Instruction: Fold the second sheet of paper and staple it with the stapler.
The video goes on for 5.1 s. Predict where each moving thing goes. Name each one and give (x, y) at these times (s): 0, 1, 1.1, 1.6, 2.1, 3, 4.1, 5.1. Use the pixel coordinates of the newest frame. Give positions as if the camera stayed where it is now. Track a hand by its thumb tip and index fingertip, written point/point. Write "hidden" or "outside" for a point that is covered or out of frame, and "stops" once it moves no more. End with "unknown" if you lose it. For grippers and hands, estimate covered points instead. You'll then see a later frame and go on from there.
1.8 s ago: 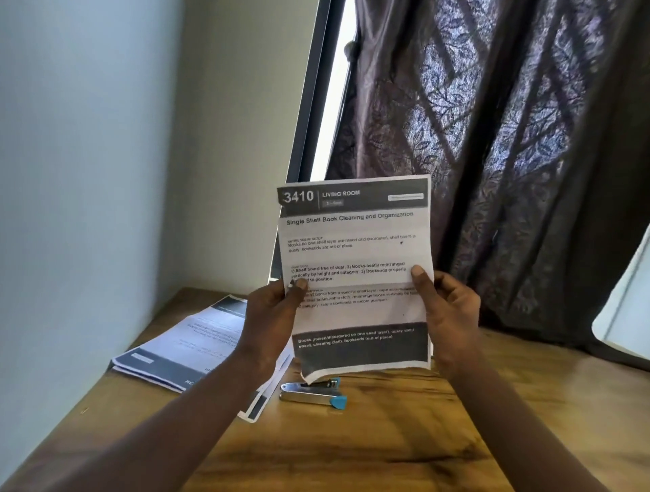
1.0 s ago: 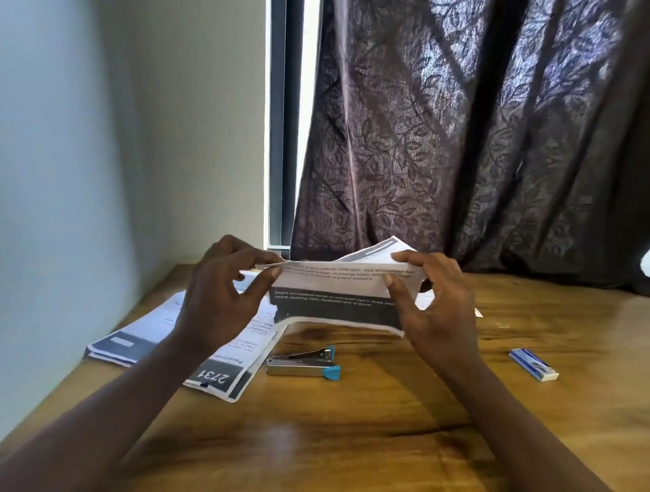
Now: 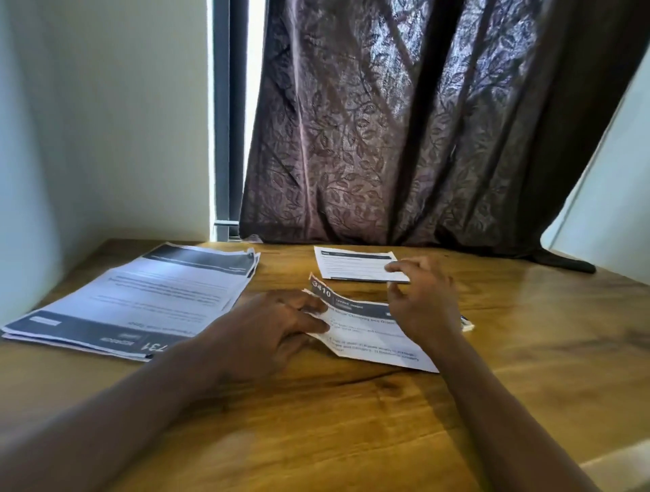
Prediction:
printed paper sheet numbered 3410: (374, 331) (349, 322) (349, 323) (345, 324) (343, 323) (330, 329) stops
silver and blue stapler: (252, 325) (252, 325) (252, 325) (252, 325) (252, 325) (252, 325) (252, 325) (239, 265)
left hand: (310, 334)/(332, 322) (359, 373)/(361, 347) (361, 375)/(360, 347) (340, 357)/(316, 354) (298, 345)/(279, 351) (318, 328)/(325, 307) (323, 334)/(326, 306) (244, 276)/(236, 259)
right hand: (390, 287)/(387, 267) (352, 309)/(338, 296) (351, 309)/(338, 294) (350, 308)/(338, 292) (351, 307)/(338, 292) (323, 310)/(319, 300) (309, 288)/(319, 288) (303, 283)/(309, 290)

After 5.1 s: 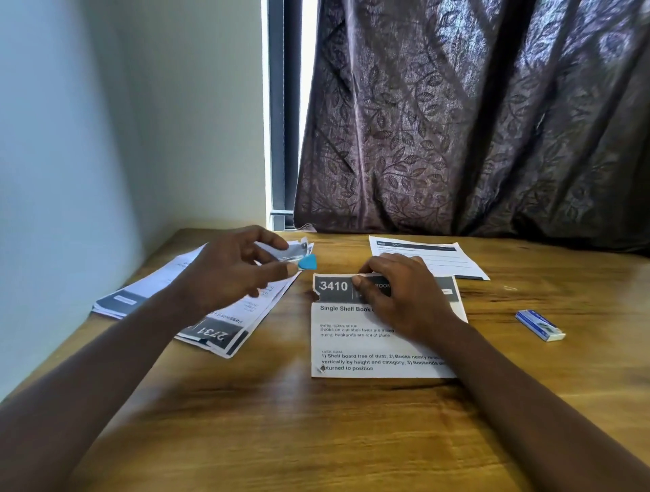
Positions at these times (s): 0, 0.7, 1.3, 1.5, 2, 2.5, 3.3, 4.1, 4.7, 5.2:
printed paper sheet numbered 3410: (384, 331) (378, 338) (371, 338) (369, 343) (365, 346) (369, 353) (382, 347) (419, 216) (421, 249) (422, 254)
silver and blue stapler: (289, 256) (292, 275) (296, 282) (294, 283) (296, 286) (302, 289) (281, 323) (275, 323) stops
left hand: (295, 267)/(287, 249) (291, 282)/(299, 249) (296, 284)/(305, 270) (297, 283)/(309, 268) (301, 287)/(311, 267) (308, 291)/(318, 271) (300, 295)/(291, 292) (350, 217)/(349, 198) (374, 238)/(369, 228) (397, 261)/(379, 243)
right hand: (356, 276)/(362, 283) (340, 287)/(341, 280) (335, 288)/(335, 280) (333, 295)/(329, 286) (328, 297)/(325, 291) (326, 306)/(325, 295) (343, 286)/(344, 285) (491, 236)/(490, 239) (457, 261)/(482, 250) (453, 268)/(468, 269)

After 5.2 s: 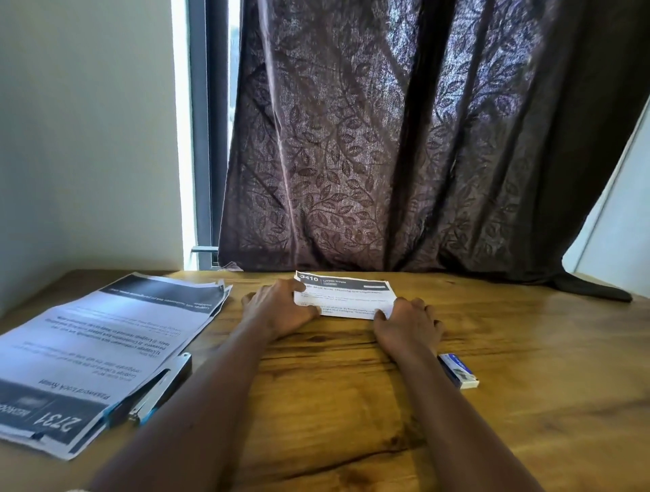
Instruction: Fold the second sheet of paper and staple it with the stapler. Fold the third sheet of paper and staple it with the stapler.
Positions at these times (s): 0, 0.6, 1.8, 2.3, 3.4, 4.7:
printed paper sheet numbered 2731: (110, 345) (110, 345) (126, 341) (129, 329) (191, 198) (241, 268)
left hand: (321, 304)/(305, 284) (319, 305)/(302, 290) (102, 328)/(51, 311) (60, 303)/(45, 275) (122, 254)/(33, 175) (150, 276)/(149, 263)
right hand: (379, 309)/(395, 308) (382, 308)/(398, 298) (150, 418)/(157, 357) (152, 421)/(159, 355) (224, 138)/(223, 156) (301, 285)/(289, 270)

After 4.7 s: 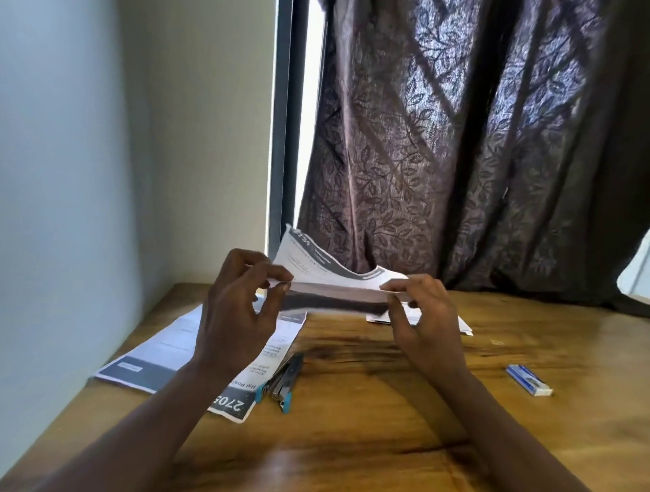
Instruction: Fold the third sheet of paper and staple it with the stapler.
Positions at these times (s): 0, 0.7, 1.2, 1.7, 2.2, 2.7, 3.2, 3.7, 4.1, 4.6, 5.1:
printed paper sheet numbered 2731: (335, 284) (380, 341) (384, 383) (399, 395) (384, 384) (385, 380) (389, 389) (379, 386) (391, 383) (371, 390) (376, 388)
silver and blue stapler: (283, 381) (283, 381) (283, 381) (283, 381) (283, 381) (283, 381) (283, 381) (283, 381) (283, 381) (283, 381) (296, 371)
left hand: (284, 288)/(284, 278) (319, 314)/(319, 308) (334, 346)/(336, 314) (405, 407)/(411, 359) (458, 468)/(449, 433) (375, 424)/(391, 386) (367, 389)/(375, 369) (370, 396)/(375, 367) (370, 397)/(377, 375) (328, 345)/(320, 339) (310, 364)/(289, 360)
right hand: (393, 298)/(383, 286) (421, 328)/(415, 305) (410, 320)/(406, 323) (413, 349)/(405, 346) (413, 348)/(403, 344) (419, 345)/(409, 338) (413, 348)/(404, 344) (377, 350)/(385, 324) (419, 346)/(425, 332) (335, 345)/(342, 344) (335, 338)/(352, 341)

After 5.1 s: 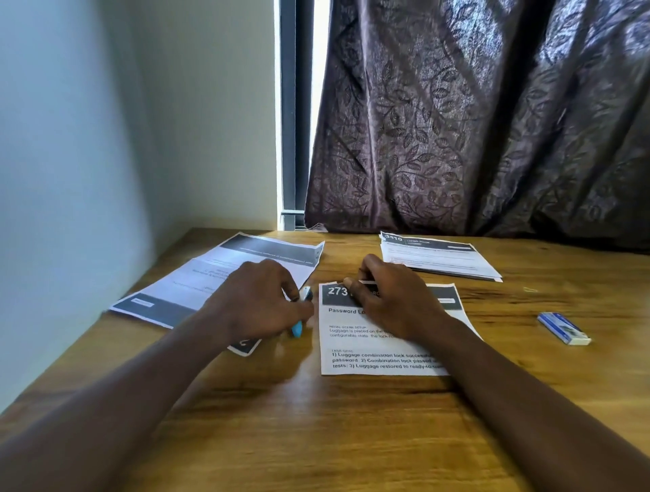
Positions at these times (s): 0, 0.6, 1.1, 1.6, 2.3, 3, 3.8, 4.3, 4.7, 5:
printed paper sheet numbered 2731: (388, 331) (376, 339) (380, 350) (387, 341) (394, 341) (385, 335) (375, 330) (372, 362) (379, 357) (385, 352)
silver and blue stapler: (301, 309) (284, 262) (293, 271) (291, 269) (307, 273) (306, 269) (303, 262) (296, 260) (291, 293) (287, 322)
left hand: (317, 304)/(297, 300) (286, 251)/(285, 250) (301, 261)/(297, 258) (295, 259)/(294, 257) (308, 280)/(302, 257) (301, 270)/(302, 254) (304, 264)/(294, 254) (296, 253)/(288, 244) (306, 277)/(296, 269) (319, 276)/(301, 293)
right hand: (345, 279)/(364, 283) (323, 297)/(333, 292) (313, 303)/(312, 286) (319, 298)/(317, 285) (327, 296)/(328, 279) (332, 277)/(326, 255) (327, 279)/(333, 240) (337, 286)/(334, 253) (353, 279)/(337, 261) (356, 272)/(336, 258)

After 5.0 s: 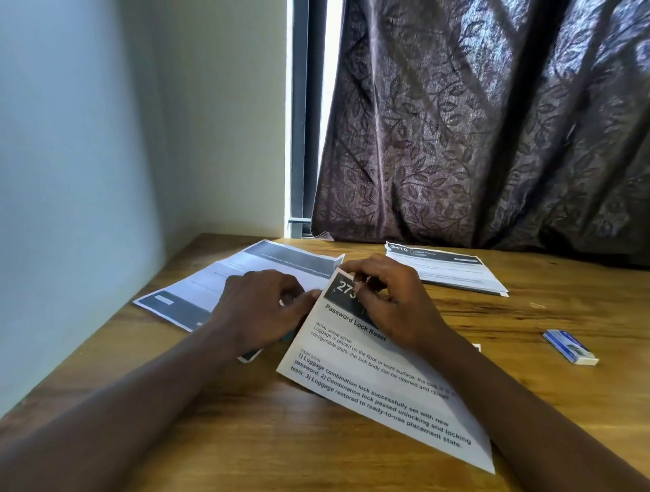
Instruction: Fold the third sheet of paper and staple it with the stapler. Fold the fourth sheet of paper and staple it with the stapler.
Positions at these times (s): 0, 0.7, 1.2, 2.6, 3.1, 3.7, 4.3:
printed paper sheet numbered 2731: (386, 363) (361, 239) (424, 257) (433, 265) (444, 268) stops
printed paper sheet numbered 2705: (218, 284) (218, 284) (218, 284) (218, 284) (218, 284) (260, 293) (259, 279)
silver and blue stapler: (288, 330) (295, 315) stops
left hand: (322, 285)/(304, 301) (321, 214)/(318, 218) (397, 231)/(392, 235) (408, 274)/(397, 258) (386, 243)/(385, 222) (270, 272)/(223, 258) (237, 252)/(220, 230)
right hand: (358, 283)/(340, 268) (482, 282)/(501, 268) (485, 292)/(507, 277) (483, 289)/(498, 275) (383, 258)/(403, 224) (309, 320)/(311, 285) (314, 315)/(311, 289)

